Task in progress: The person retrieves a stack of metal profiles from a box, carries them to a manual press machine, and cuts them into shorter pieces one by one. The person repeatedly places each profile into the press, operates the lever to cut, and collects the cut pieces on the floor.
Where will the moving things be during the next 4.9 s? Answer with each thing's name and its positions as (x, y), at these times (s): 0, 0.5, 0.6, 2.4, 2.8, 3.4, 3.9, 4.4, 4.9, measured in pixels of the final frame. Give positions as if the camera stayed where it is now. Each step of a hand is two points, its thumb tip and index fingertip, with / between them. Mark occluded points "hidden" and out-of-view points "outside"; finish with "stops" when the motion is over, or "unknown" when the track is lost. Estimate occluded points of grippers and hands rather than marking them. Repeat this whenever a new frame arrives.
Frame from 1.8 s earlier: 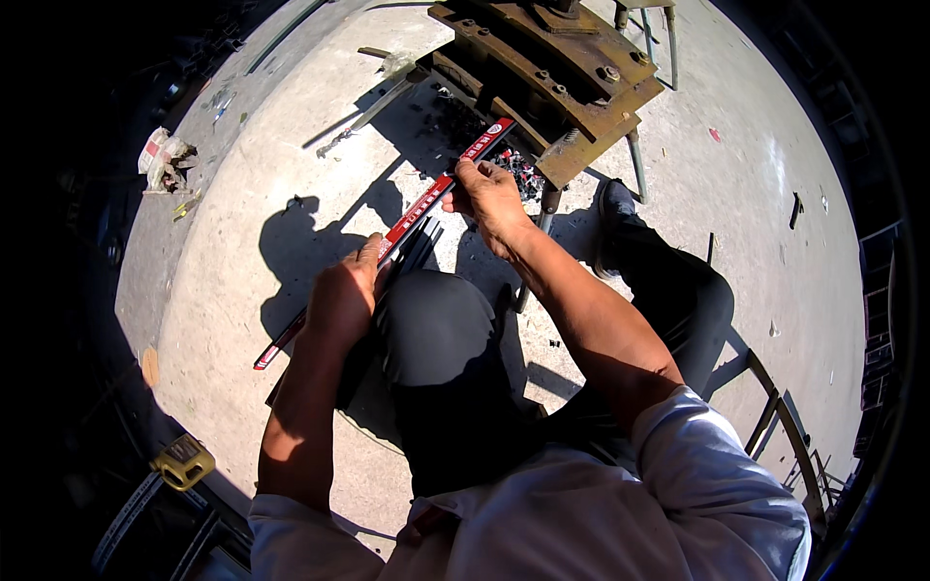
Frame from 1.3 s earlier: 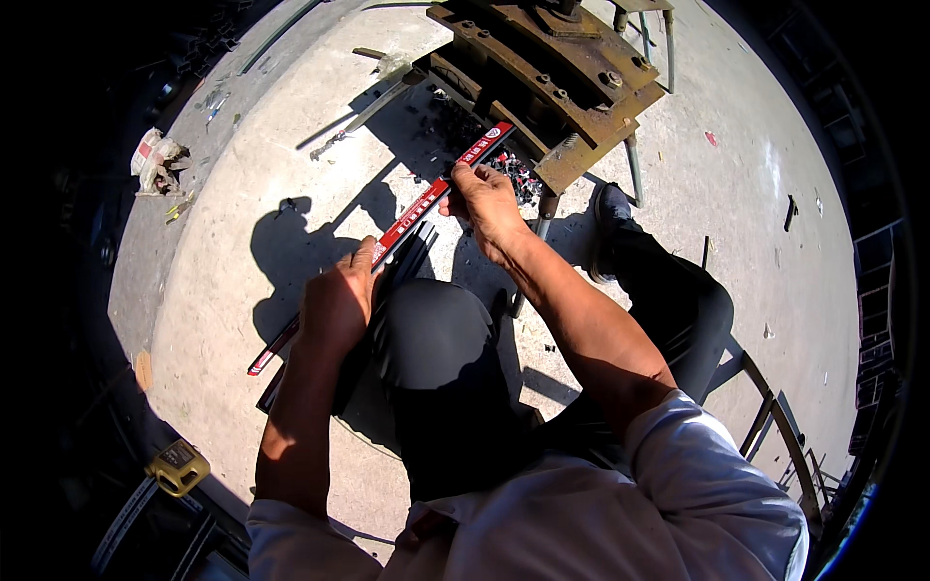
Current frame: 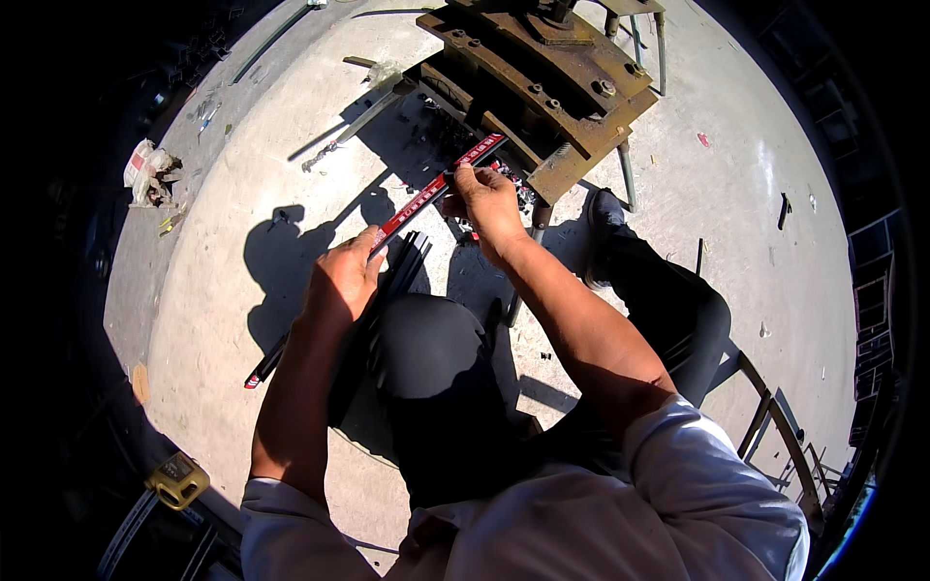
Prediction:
narrow black profile with red film: (375, 247) (371, 244) (367, 245) (362, 249) (362, 249) (362, 249) (353, 261) (314, 314) (324, 328)
long dark press lever: hidden hidden hidden hidden (658, 173) (648, 61) outside hidden hidden
right hand: (459, 165)/(449, 184) (509, 177)/(499, 191) (530, 162)/(517, 173) unknown

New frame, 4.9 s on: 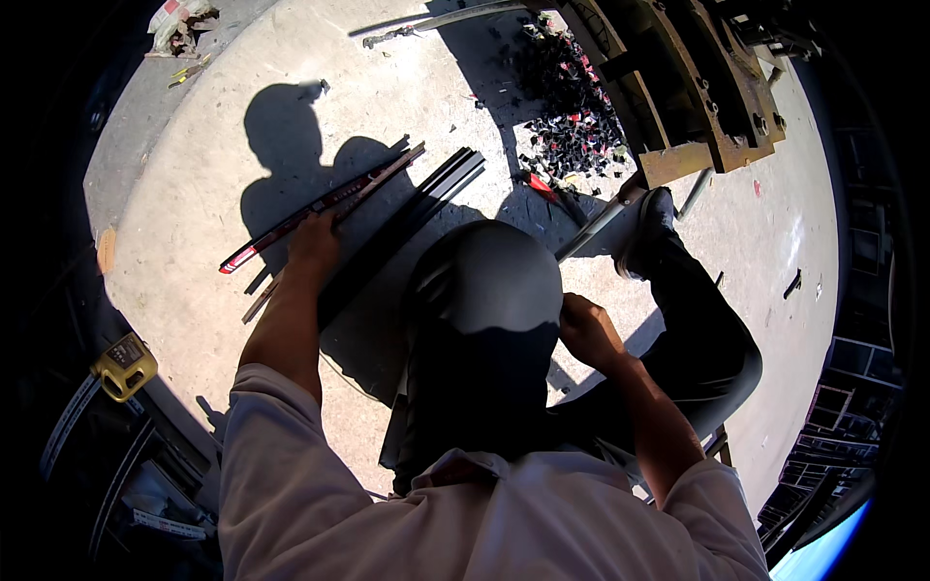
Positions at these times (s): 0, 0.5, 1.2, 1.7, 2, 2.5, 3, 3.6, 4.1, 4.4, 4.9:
wide profile with red and white film: hidden hidden (442, 209) (480, 200) (492, 184) (493, 158) (469, 136) (461, 131) (459, 137) (468, 159) (471, 168)
left hand: (338, 229)/(331, 215) (392, 250)/(382, 237) (404, 251)/(404, 245) (409, 214)/(412, 211) (447, 196)/(429, 194) (452, 168)/(425, 175) (442, 139)/(409, 153) (451, 127)/(409, 137) (453, 135)/(413, 145) (460, 153)/(433, 163) (464, 167)/(436, 182)
right hand: (556, 314)/(553, 303) (557, 312)/(555, 304) (555, 294)/(554, 284) (578, 168)/(547, 180) (594, 126)/(569, 144) (590, 101)/(569, 124) (587, 93)/(569, 115) (597, 94)/(574, 114) (595, 94)/(574, 113) (597, 96)/(575, 119) (575, 114)/(551, 132)

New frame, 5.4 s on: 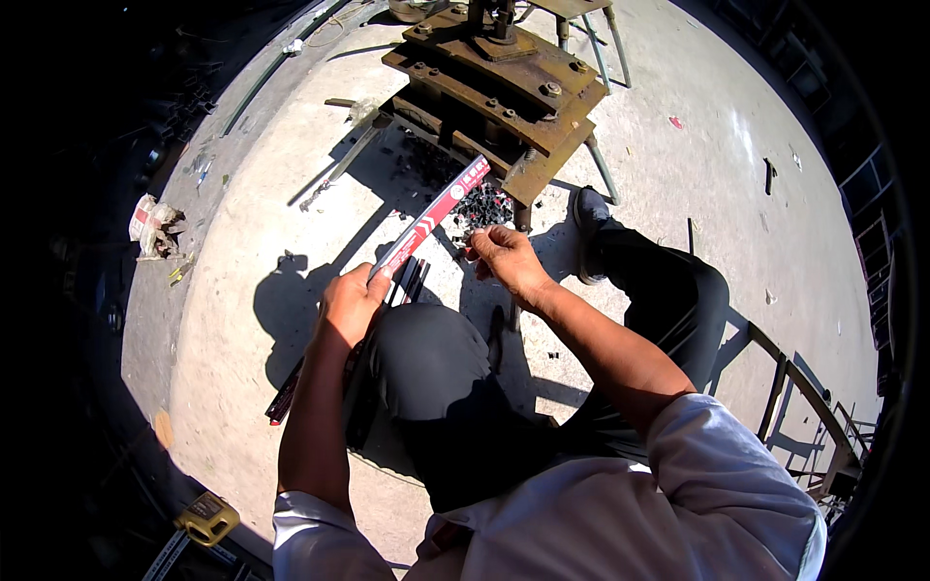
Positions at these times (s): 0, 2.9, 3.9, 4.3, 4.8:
wide profile with red and white film: (375, 279) (374, 298) (374, 298) (380, 300) (374, 275)
long dark press lever: hidden (739, 22) (674, 167) hidden hidden

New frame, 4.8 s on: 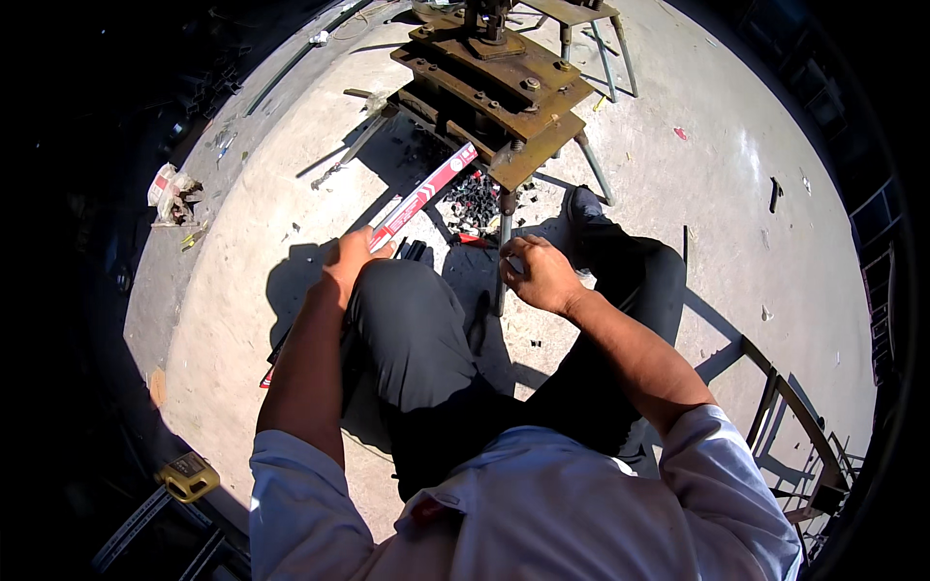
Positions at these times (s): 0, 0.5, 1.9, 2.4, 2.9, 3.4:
wide profile with red and white film: (371, 247) (323, 279) hidden hidden hidden hidden
left hand: (392, 246)/(378, 245) (327, 292)/(313, 287) (357, 273)/(359, 265) (369, 274)/(363, 256) (365, 279)/(361, 259) (353, 262)/(349, 244)
right hand: (505, 266)/(505, 253) (466, 263)/(466, 244) (409, 197)/(425, 199) (415, 181)/(421, 193) (419, 179)/(418, 194) (416, 173)/(414, 189)

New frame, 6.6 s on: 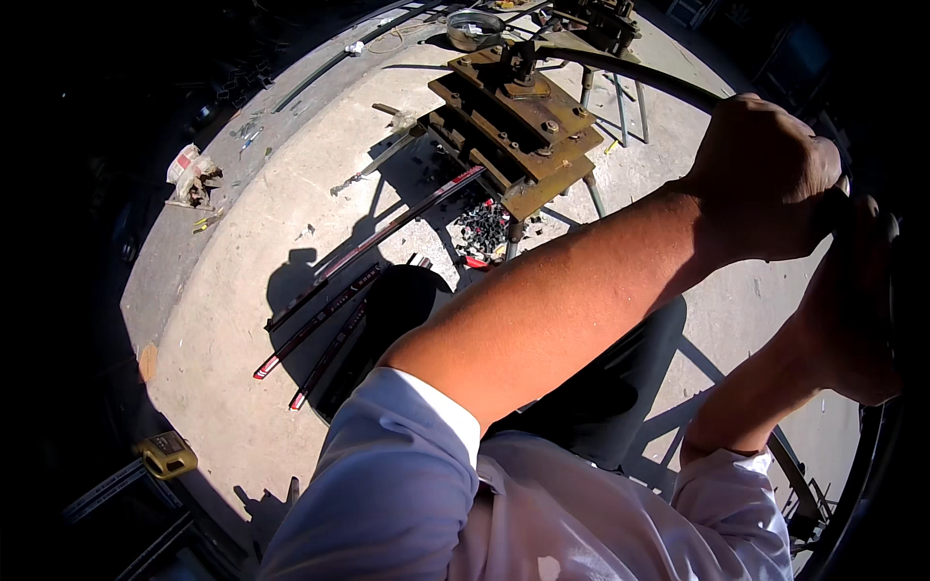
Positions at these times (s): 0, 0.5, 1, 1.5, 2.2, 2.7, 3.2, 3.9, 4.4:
narrow black profile with red film: (372, 243) (372, 243) (372, 243) (375, 240) (320, 349) (330, 336) (332, 327) stops
wide profile with red and white film: hidden hidden hidden hidden (377, 319) (377, 319) (377, 319) (380, 333) (390, 280)
long dark press lever: (647, 77) (584, 171) (646, 209) hidden hidden hidden hidden hidden hidden
left hand: (837, 198)/(809, 184) (636, 327)/(631, 324) (601, 259)/(626, 214) (406, 232)/(394, 229) (329, 344)/(325, 341) (333, 342)/(329, 337) (379, 343)/(373, 336) (378, 349)/(377, 342) (368, 313)/(373, 295)

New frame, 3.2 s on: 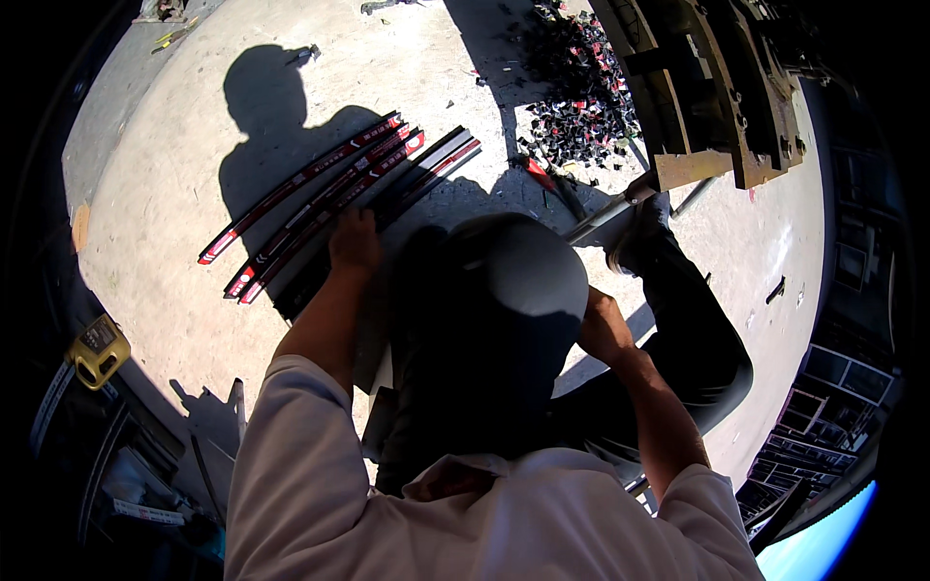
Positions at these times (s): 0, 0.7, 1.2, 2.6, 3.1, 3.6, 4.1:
wide profile with red and white film: (385, 200) (381, 223) (442, 182) (484, 139) (474, 121) (470, 112) (472, 105)
left hand: (373, 231)/(368, 219) (371, 238)/(371, 228) (384, 216)/(400, 187) (449, 133)/(429, 134) (437, 113)/(418, 125) (440, 102)/(417, 110) (445, 100)/(422, 106)
right hand: (563, 304)/(561, 292) (561, 303)/(557, 293) (557, 245)/(554, 240) (619, 98)/(596, 114) (619, 88)/(590, 111) (619, 86)/(593, 97) (621, 87)/(595, 98)

